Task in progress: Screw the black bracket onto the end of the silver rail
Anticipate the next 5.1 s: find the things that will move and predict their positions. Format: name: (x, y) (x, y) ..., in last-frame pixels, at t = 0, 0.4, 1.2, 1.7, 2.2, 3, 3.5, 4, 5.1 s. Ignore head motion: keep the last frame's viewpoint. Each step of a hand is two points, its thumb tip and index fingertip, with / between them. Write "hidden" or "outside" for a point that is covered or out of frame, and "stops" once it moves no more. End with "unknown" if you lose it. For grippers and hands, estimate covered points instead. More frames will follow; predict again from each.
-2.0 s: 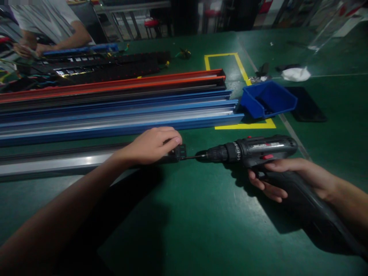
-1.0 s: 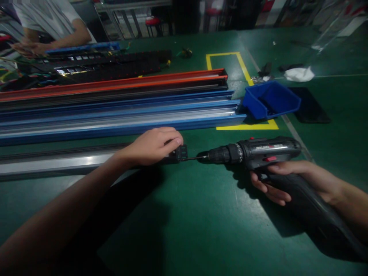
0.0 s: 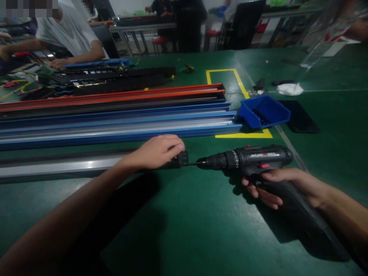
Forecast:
right hand: (263, 176)/(246, 182) (265, 181)/(247, 185) (264, 180)/(250, 187) (265, 183)/(250, 189) (266, 183)/(252, 190) (262, 175)/(250, 184) (262, 175)/(249, 183) (262, 175)/(251, 184) (261, 175)/(248, 182)

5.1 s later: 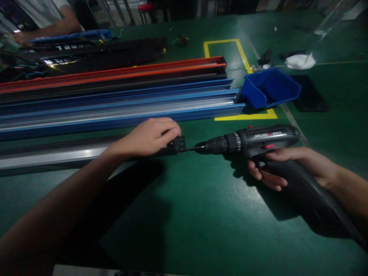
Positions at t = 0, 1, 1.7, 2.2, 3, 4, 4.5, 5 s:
right hand: (266, 157)/(251, 166) (267, 157)/(251, 165) (269, 158)/(250, 166) (273, 169)/(250, 171) (270, 167)/(256, 174) (270, 163)/(254, 171) (269, 162)/(253, 170) (269, 160)/(253, 168)

